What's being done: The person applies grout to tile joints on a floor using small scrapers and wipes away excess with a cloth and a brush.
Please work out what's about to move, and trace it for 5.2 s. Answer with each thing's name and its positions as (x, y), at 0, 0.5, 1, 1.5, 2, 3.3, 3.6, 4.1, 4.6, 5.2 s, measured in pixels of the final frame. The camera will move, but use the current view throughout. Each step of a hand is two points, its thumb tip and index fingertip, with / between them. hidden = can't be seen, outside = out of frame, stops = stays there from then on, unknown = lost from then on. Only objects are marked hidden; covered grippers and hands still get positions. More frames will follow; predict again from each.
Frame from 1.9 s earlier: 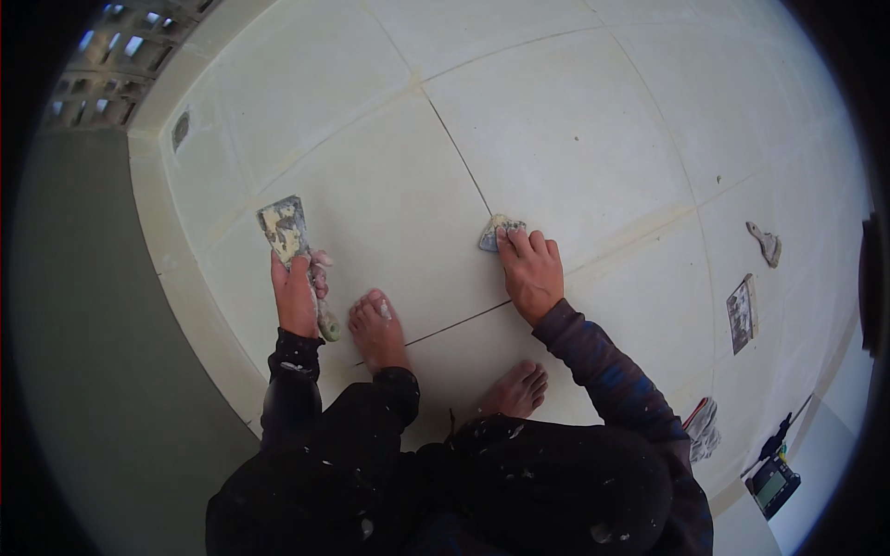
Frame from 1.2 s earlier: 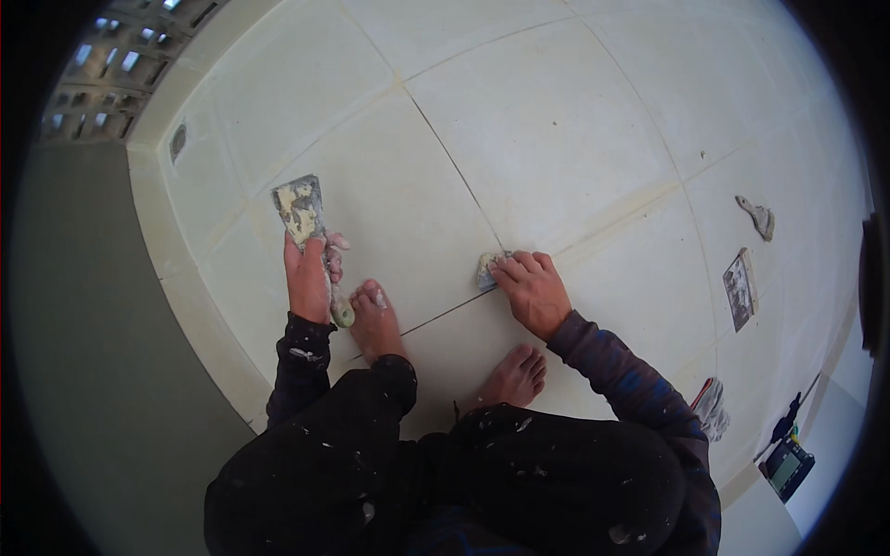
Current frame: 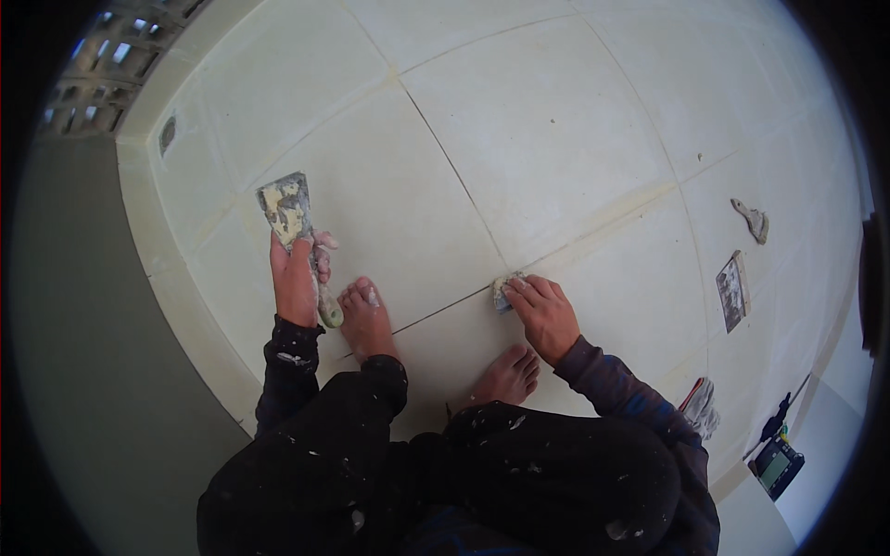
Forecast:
wide putty knife with green handle: (291, 225) (295, 226) (291, 230) (296, 232) (292, 240) (369, 236) (394, 236) (393, 239) (385, 212) (388, 213)
small blue grout scraper: (506, 292) (460, 173) (446, 120) (440, 112) (450, 140) (448, 182) (447, 175) (441, 184) (467, 220) (445, 235)
left hand: (305, 234)/(306, 223) (308, 238)/(308, 225) (305, 241)/(305, 226) (306, 247)/(306, 231) (305, 254)/(303, 235) (361, 256)/(371, 233) (384, 261)/(393, 229) (385, 266)/(398, 231) (383, 242)/(390, 222) (386, 245)/(376, 223)
right hand: (526, 307)/(510, 288) (470, 188)/(458, 172) (469, 126)/(449, 115) (458, 116)/(443, 103) (474, 143)/(454, 135) (467, 194)/(448, 178) (466, 197)/(447, 174) (446, 217)/(429, 194) (483, 240)/(468, 213) (427, 240)/(434, 177)

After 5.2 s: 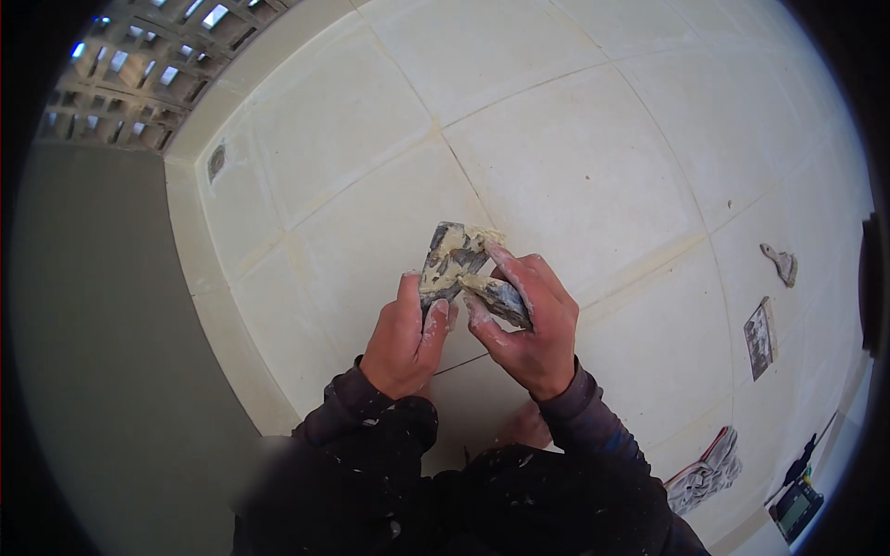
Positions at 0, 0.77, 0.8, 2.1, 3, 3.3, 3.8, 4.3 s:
wide putty knife with green handle: (445, 274) (444, 268) (441, 268) (373, 286) (379, 295) (302, 332) (278, 367) (310, 333)
small blue grout scraper: (499, 299) (511, 313) (520, 303) (467, 156) (452, 128) (501, 253) (526, 343) (445, 390)
left hand: (443, 304)/(433, 283) (441, 305)/(431, 282) (440, 302)/(430, 280) (374, 331)/(362, 300) (378, 328)/(365, 302) (311, 356)/(306, 343) (295, 381)/(290, 370) (328, 349)/(320, 336)
right hand: (481, 302)/(491, 246) (500, 316)/(498, 280) (511, 310)/(509, 278) (480, 163)/(465, 157) (469, 129)/(452, 124) (525, 253)/(504, 245) (539, 359)/(526, 345) (452, 400)/(445, 383)

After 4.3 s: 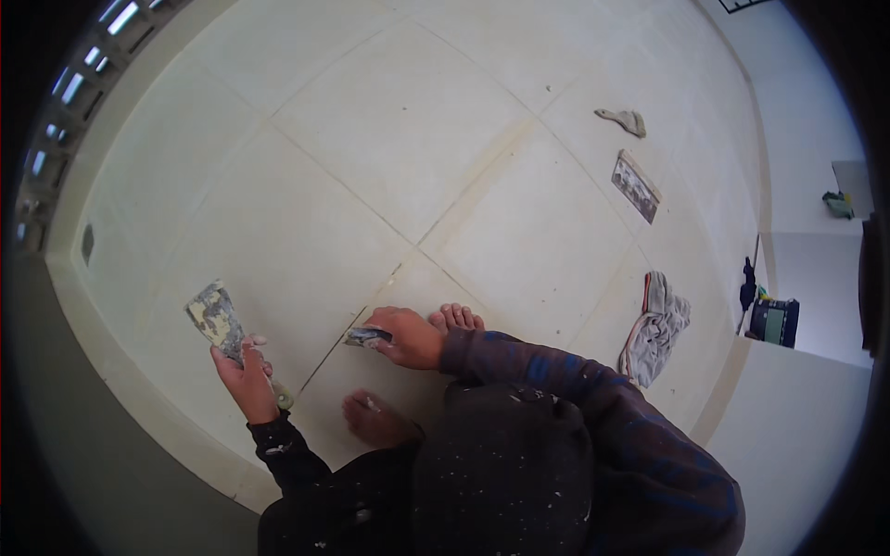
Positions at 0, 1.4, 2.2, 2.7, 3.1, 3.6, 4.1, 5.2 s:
wide putty knife with green handle: (222, 329) (370, 307) (419, 272) (266, 362) (207, 436) (212, 437) (270, 383) (317, 301)
small blue grout scraper: (367, 336) (537, 298) (469, 276) (402, 289) (337, 325) (294, 380) (396, 269) (416, 284)
round shallow grout bowl: hidden (513, 309) (491, 263) stops
left hand: (245, 339)/(233, 330) (385, 330)/(371, 313) (443, 289)/(418, 279) (288, 360)/(276, 357) (219, 427)/(214, 426) (221, 427)/(217, 426) (286, 389)/(272, 383) (335, 319)/(308, 313)
right hand: (377, 343)/(364, 330) (537, 308)/(543, 294) (481, 287)/(473, 265) (415, 294)/(401, 272) (356, 341)/(337, 326) (306, 384)/(291, 369) (405, 274)/(400, 264) (424, 290)/(422, 277)

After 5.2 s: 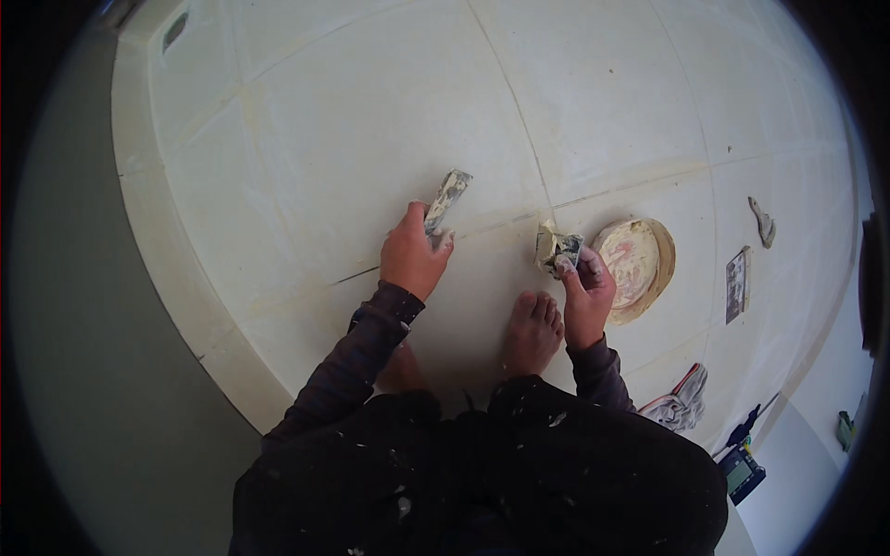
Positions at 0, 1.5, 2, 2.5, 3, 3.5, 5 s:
wide putty knife with green handle: (441, 208) (472, 234) (470, 229) (465, 228) (473, 226) (345, 205) (494, 230)
small blue grout scraper: (558, 250) (550, 249) (548, 244) (552, 245) (554, 245) (532, 227) (589, 285)
left hand: (449, 236)/(423, 215) (456, 256)/(458, 238) (457, 251)/(459, 232) (458, 246)/(447, 232) (459, 243)/(453, 234) (386, 218)/(377, 211) (478, 242)/(470, 232)
right hand: (563, 261)/(566, 248) (554, 261)/(559, 242) (552, 257)/(556, 239) (555, 258)/(559, 241) (557, 258)/(562, 242) (538, 248)/(539, 224) (590, 300)/(595, 287)

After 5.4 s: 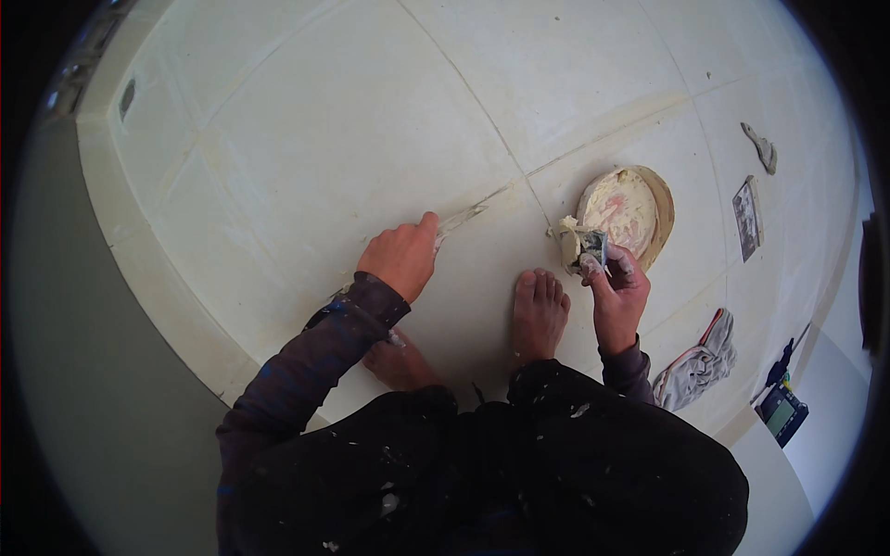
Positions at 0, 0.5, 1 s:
wide putty knife with green handle: (452, 222) (328, 309) (375, 246)
small blue grout scraper: (583, 249) (552, 221) (529, 214)
left hand: (433, 238)/(421, 232) (315, 327)/(308, 320) (394, 267)/(353, 247)
right hand: (588, 265)/(591, 248) (557, 234)/(560, 217) (535, 225)/(538, 206)

